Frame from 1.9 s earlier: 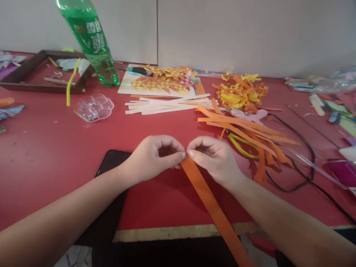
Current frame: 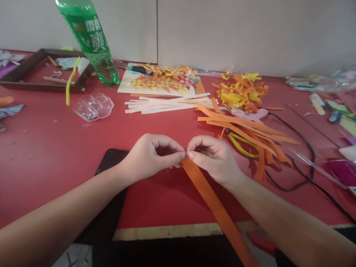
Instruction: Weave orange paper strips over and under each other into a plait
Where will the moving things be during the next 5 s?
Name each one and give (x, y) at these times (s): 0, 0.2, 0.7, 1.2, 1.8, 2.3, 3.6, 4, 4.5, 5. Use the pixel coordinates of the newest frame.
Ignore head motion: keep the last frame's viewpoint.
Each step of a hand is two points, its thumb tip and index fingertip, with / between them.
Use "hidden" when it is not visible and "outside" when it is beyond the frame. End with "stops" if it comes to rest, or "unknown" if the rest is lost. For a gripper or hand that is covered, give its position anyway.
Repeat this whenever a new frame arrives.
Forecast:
orange paper strip: (214, 205) (214, 206) (213, 205) (207, 190) (197, 175) (175, 148) (173, 144) (178, 148) (131, 113) (175, 178)
left hand: (186, 156)/(184, 158) (185, 157)/(184, 159) (187, 154)/(183, 156) (172, 130)/(168, 134) (193, 158)/(185, 155) (163, 117)/(158, 123) (165, 117)/(164, 126) (182, 141)/(179, 146) (142, 104)/(137, 114) (189, 168)/(187, 175)
right hand: (187, 152)/(190, 154) (187, 154)/(190, 155) (188, 155)/(192, 157) (188, 154)/(193, 155) (189, 154)/(193, 155) (188, 156)/(191, 156) (188, 156)/(191, 155) (187, 155)/(192, 155) (195, 154)/(200, 155) (200, 134)/(199, 142)

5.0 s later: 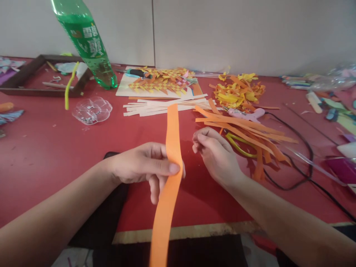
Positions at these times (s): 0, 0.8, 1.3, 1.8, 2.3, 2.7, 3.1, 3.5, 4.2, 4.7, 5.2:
orange paper strip: (172, 180) (207, 191) (209, 191) (206, 186) (202, 205) (201, 207) (202, 208) (202, 207) (200, 200) (199, 194) (200, 190)
orange paper strip: hidden hidden hidden hidden hidden hidden hidden hidden (197, 200) (196, 197) (196, 192)
left hand: (186, 170)/(184, 176) (177, 143)/(174, 139) (180, 147)/(173, 124) (177, 136)/(172, 141) (183, 150)/(180, 154) (185, 154)/(182, 159) (184, 158)/(182, 158) (185, 155)/(181, 158) (185, 148)/(179, 157) (179, 141)/(173, 150) (182, 144)/(181, 149)
right hand: (197, 136)/(196, 143) (184, 146)/(187, 156) (184, 149)/(182, 136) (185, 142)/(180, 136) (183, 148)/(186, 149) (183, 153)/(185, 156) (183, 154)/(186, 158) (184, 152)/(187, 156) (187, 143)/(188, 148) (186, 143)/(194, 150) (187, 146)/(192, 153)

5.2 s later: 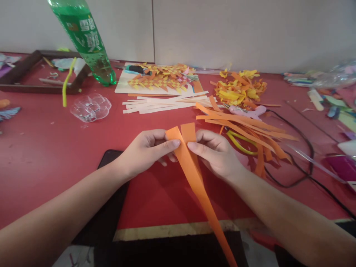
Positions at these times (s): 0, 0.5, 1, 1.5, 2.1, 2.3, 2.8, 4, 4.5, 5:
orange paper strip: (201, 188) (200, 173) (195, 179) (197, 173) (196, 171) (197, 172) (190, 168) (191, 166) (190, 164) (191, 163)
orange paper strip: (197, 189) (205, 186) (189, 186) (196, 183) (191, 180) (192, 179) (183, 176) (184, 173) (183, 172) (183, 168)
left hand: (183, 141)/(182, 146) (184, 143)/(182, 148) (185, 142)/(180, 150) (184, 143)/(182, 151) (184, 144)/(181, 149) (182, 141)/(181, 145) (185, 151)/(184, 152) (183, 145)/(180, 149) (185, 148)/(184, 154) (184, 146)/(182, 150)
right hand: (188, 144)/(193, 150) (191, 138)/(199, 146) (185, 143)/(191, 150) (187, 140)/(192, 148) (185, 144)/(191, 152) (187, 142)/(193, 150) (187, 143)/(185, 146) (185, 145)/(186, 149) (187, 143)/(190, 151) (186, 143)/(192, 152)

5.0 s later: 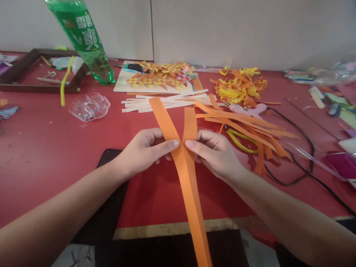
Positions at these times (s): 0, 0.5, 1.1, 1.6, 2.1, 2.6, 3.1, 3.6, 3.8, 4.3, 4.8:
orange paper strip: (191, 162) (192, 162) (192, 158) (192, 157) (190, 152) (193, 145) (191, 142) (192, 138) (190, 134) (193, 131) (186, 125)
orange paper strip: (182, 167) (182, 167) (184, 165) (182, 163) (181, 159) (182, 152) (177, 145) (175, 142) (173, 138) (170, 135) (167, 130)
left hand: (183, 144)/(181, 149) (185, 148)/(184, 153) (186, 151)/(186, 154) (186, 145)/(183, 150) (186, 149)/(186, 154) (187, 152)/(186, 157) (185, 149)/(186, 154) (186, 153)/(189, 157) (185, 149)/(187, 154) (185, 152)/(184, 158) (189, 156)/(185, 160)
right hand: (185, 142)/(191, 150) (184, 145)/(187, 152) (187, 142)/(191, 149) (185, 145)/(185, 147) (185, 146)/(185, 151) (188, 141)/(190, 149) (185, 144)/(187, 151) (188, 144)/(186, 149) (185, 147)/(185, 151) (187, 143)/(185, 146) (185, 146)/(188, 155)

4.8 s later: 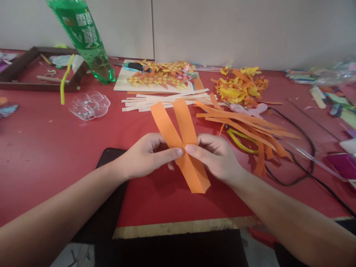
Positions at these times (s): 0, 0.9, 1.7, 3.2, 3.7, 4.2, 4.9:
orange paper strip: (186, 125) (182, 119) (187, 115) (182, 132) (173, 132) (219, 141) (239, 150)
orange paper strip: (167, 130) (163, 121) (158, 125) (182, 173) stops
left hand: (189, 156)/(186, 160) (186, 150)/(182, 159) (191, 160)/(188, 163) (165, 115)/(176, 124) (142, 102)/(138, 104) (172, 130)/(165, 130) (178, 144)/(181, 141)
right hand: (186, 146)/(188, 154) (188, 147)/(183, 153) (189, 145)/(189, 152) (200, 166)/(208, 177) (211, 175)/(220, 181) unknown

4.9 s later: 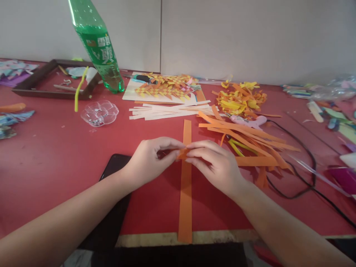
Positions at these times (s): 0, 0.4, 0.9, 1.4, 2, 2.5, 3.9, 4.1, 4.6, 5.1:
orange paper strip: (240, 161) (241, 160) (230, 151) (228, 156) (230, 152) (230, 153) (233, 151) (234, 149) (234, 147) (229, 151)
left hand: (183, 153)/(185, 150) (186, 160)/(186, 159) (186, 151)/(183, 148) (189, 161)/(189, 155) (190, 160)/(191, 156) (188, 160)/(190, 157) (186, 152)/(177, 142) (184, 148)/(173, 136) (190, 154)/(188, 150) (190, 160)/(188, 164)
right hand: (188, 158)/(185, 157) (192, 158)/(188, 158) (182, 172)/(183, 171) (191, 163)/(192, 156) (195, 157)/(195, 154) (194, 158)/(194, 158) (197, 150)/(199, 158) (200, 147)/(203, 156) (198, 150)/(200, 155) (190, 157)/(196, 166)

